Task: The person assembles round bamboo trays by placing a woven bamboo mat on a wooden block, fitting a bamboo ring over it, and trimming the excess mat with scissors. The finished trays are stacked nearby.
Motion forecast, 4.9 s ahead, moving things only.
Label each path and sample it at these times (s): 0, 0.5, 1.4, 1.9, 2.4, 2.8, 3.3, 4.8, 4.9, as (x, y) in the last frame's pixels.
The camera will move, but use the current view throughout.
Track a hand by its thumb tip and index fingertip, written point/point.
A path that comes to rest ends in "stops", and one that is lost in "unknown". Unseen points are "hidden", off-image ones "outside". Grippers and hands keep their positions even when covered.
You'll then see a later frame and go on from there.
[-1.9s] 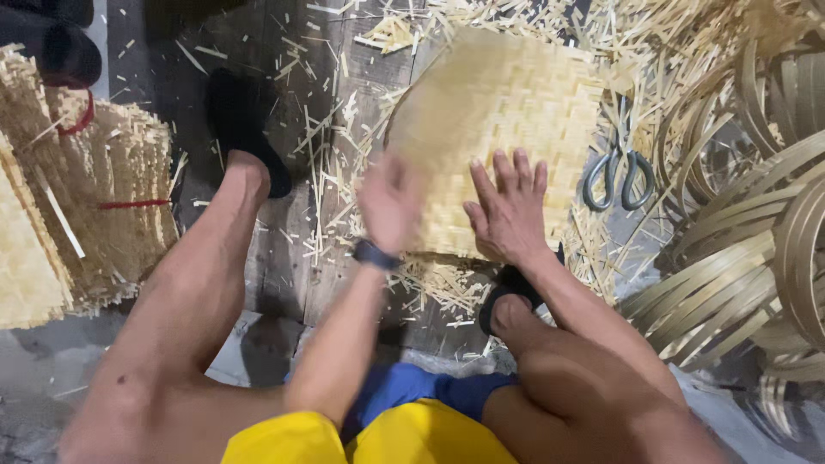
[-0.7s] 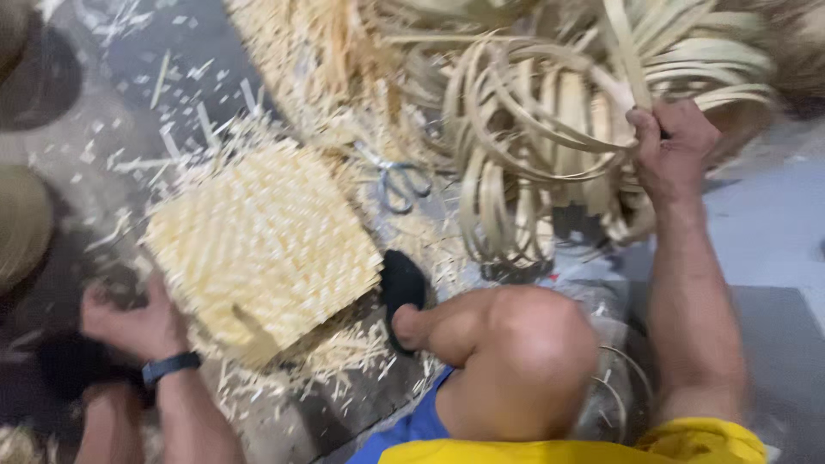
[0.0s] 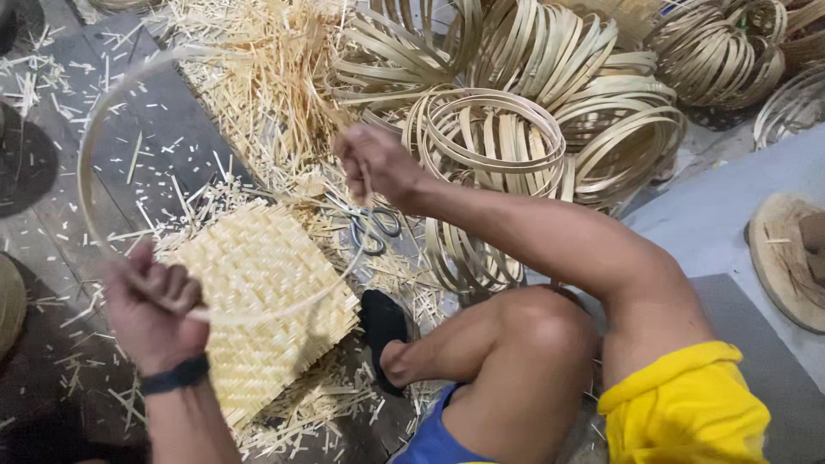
bamboo ring: (226, 187) (222, 287) (238, 310) (221, 287) (163, 357) (186, 297) (228, 332) (242, 318) (248, 317)
left hand: (100, 265)/(154, 254) (79, 343)/(100, 358) (105, 354)/(118, 385) (108, 374)/(143, 394) (167, 347)/(194, 347) (16, 409)/outside (101, 371)/(130, 377) (174, 377)/(167, 378) (187, 379)/(178, 381)
right hand: (348, 118)/(338, 141) (252, 189)/(239, 175) (253, 205)/(288, 216) (293, 189)/(307, 218) (203, 289)/(193, 275) (259, 217)/(251, 225) (258, 228)/(261, 252) (298, 265)/(293, 251) (304, 266)/(296, 254)

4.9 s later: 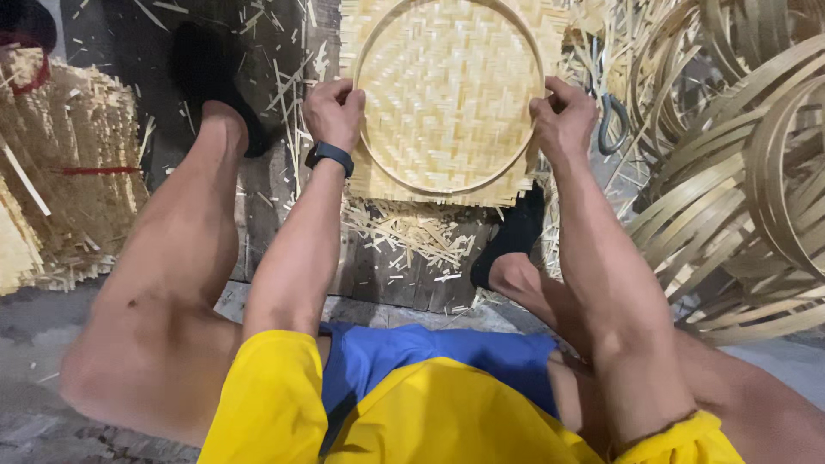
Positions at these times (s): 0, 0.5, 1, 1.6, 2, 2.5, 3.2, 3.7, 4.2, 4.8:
woven bamboo mat: (446, 95) (446, 95) (446, 95) (446, 95) (483, 97) (473, 97) (473, 96) (474, 110) (456, 106) (466, 115)
bamboo ring: (447, 94) (448, 93) (469, 95) (468, 106) (483, 111) (475, 96) (475, 99) (476, 109) (463, 102) (465, 118)
left hand: (356, 91)/(348, 84) (364, 93)/(354, 80) (388, 87)/(380, 82) (392, 93)/(383, 85) (488, 4)/outside outside outside/(463, 13) outside (387, 30)/(384, 59) (363, 58)/(349, 60)
right hand: (536, 103)/(542, 82) (539, 104)/(538, 98) (560, 97)/(567, 95) (557, 105)/(565, 99) (435, 196)/(439, 131) (483, 75)/(495, 46) (567, 25)/(556, 41) outside (406, 5)/(453, 34) (612, 104)/(632, 90)

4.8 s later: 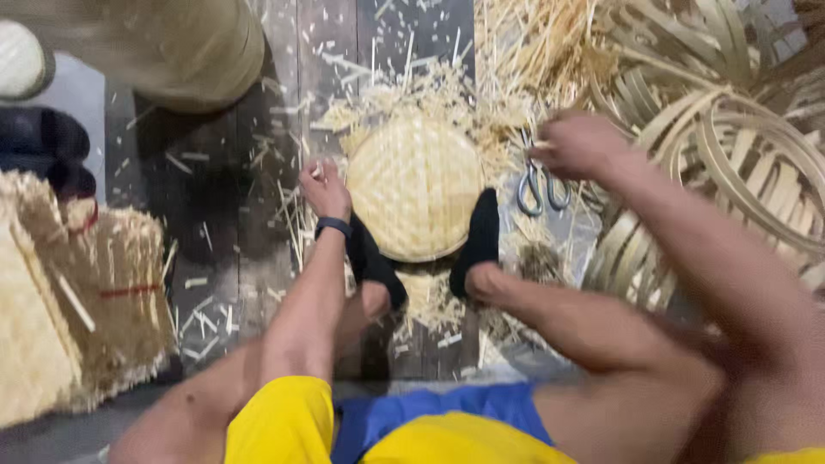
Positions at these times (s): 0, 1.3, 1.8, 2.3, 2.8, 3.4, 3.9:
woven bamboo mat: (415, 187) (428, 181) (423, 189) (422, 202) (418, 191) (418, 196) (415, 199)
metal scissors: (538, 178) (538, 178) (538, 178) (520, 176) (524, 216) (492, 217) (502, 203)
left hand: (329, 162)/(318, 166) (339, 185)/(342, 184) (398, 223)/(374, 187) (441, 203)/(394, 185) (448, 222)/(436, 175) (444, 230)/(440, 181) (437, 239)/(443, 189)
right hand: (523, 156)/(538, 144) (493, 169)/(486, 166) (429, 197)/(425, 161) (515, 195)/(529, 180) (512, 238)/(519, 245) (494, 216)/(510, 210) (501, 206)/(514, 192)

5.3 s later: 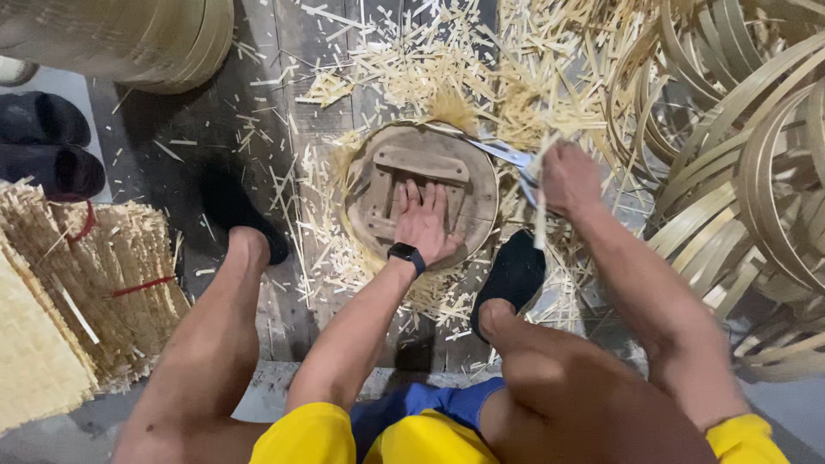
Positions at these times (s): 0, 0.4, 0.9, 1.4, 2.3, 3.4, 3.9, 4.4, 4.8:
metal scissors: (516, 161) (519, 160) (514, 161) (499, 155) (512, 157) (484, 143) (489, 142) (492, 149) (499, 144)
left hand: (459, 235)/(436, 184) (444, 251)/(441, 194) (423, 261)/(444, 207) (470, 219)/(427, 169) (440, 252)/(450, 194) (471, 236)/(435, 185) (457, 251)/(441, 195) (440, 269)/(445, 207) (425, 276)/(443, 217)
right hand: (530, 172)/(547, 152) (529, 177)/(551, 157) (520, 167)/(545, 149) (516, 175)/(535, 153) (535, 164)/(543, 151) (512, 162)/(527, 141) (521, 154)/(534, 148) (529, 150)/(536, 145) (522, 163)/(536, 143)

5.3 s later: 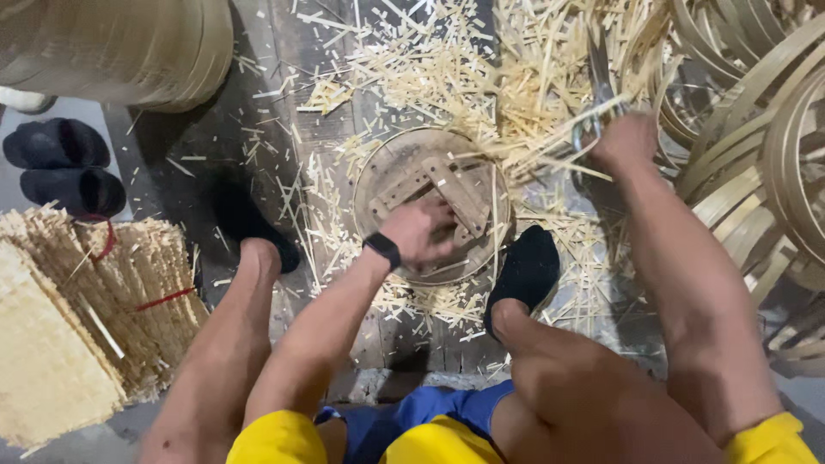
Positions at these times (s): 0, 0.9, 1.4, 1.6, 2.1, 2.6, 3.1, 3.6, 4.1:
woven bamboo mat: (432, 206) (440, 207) (428, 207) (432, 206) (440, 190) (435, 170) (396, 146) (353, 135) (388, 156)
bamboo ring: (432, 206) (440, 207) (428, 207) (432, 206) (440, 190) (435, 170) (412, 146) (352, 135) (388, 156)
round wooden block: (432, 206) (447, 204) (429, 207) (432, 208) (430, 194) (427, 173) (419, 156) (490, 216) (462, 190)
metal scissors: (599, 90) (579, 128) stops
left hand: (450, 240)/(449, 213) (473, 136)/(465, 135) (364, 173)/(360, 176) (369, 176)/(363, 177) (374, 224)/(384, 240) (416, 244)/(415, 253) (402, 222)/(375, 216) (282, 173)/(295, 164) (285, 135)/(301, 143)
right hand: (584, 140)/(597, 131) (501, 200)/(506, 201) (535, 196)/(539, 194) (522, 203)/(532, 194) (506, 207)/(516, 198) (503, 200)/(510, 202) (447, 178)/(445, 147) (570, 175)/(524, 163) (518, 200)/(492, 207)

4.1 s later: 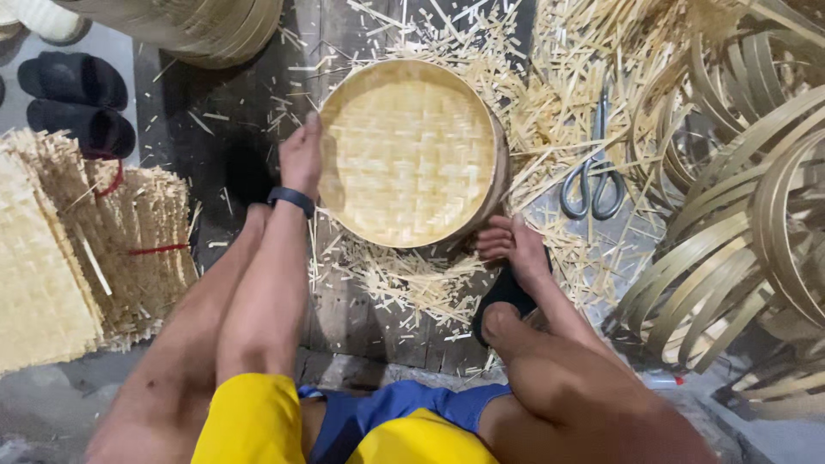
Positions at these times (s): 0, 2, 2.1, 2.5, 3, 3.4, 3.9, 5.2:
round wooden block: (480, 193) (410, 152) stops
woven bamboo mat: (39, 271) (39, 271) (39, 271) outside outside outside hidden (419, 136)
right hand: (522, 215)/(493, 219) (507, 219)/(508, 223) (507, 218)/(508, 221) (508, 215)/(507, 217) (511, 207)/(507, 212) (514, 204)/(512, 209) (509, 206)/(511, 211) (418, 201)/(418, 156)

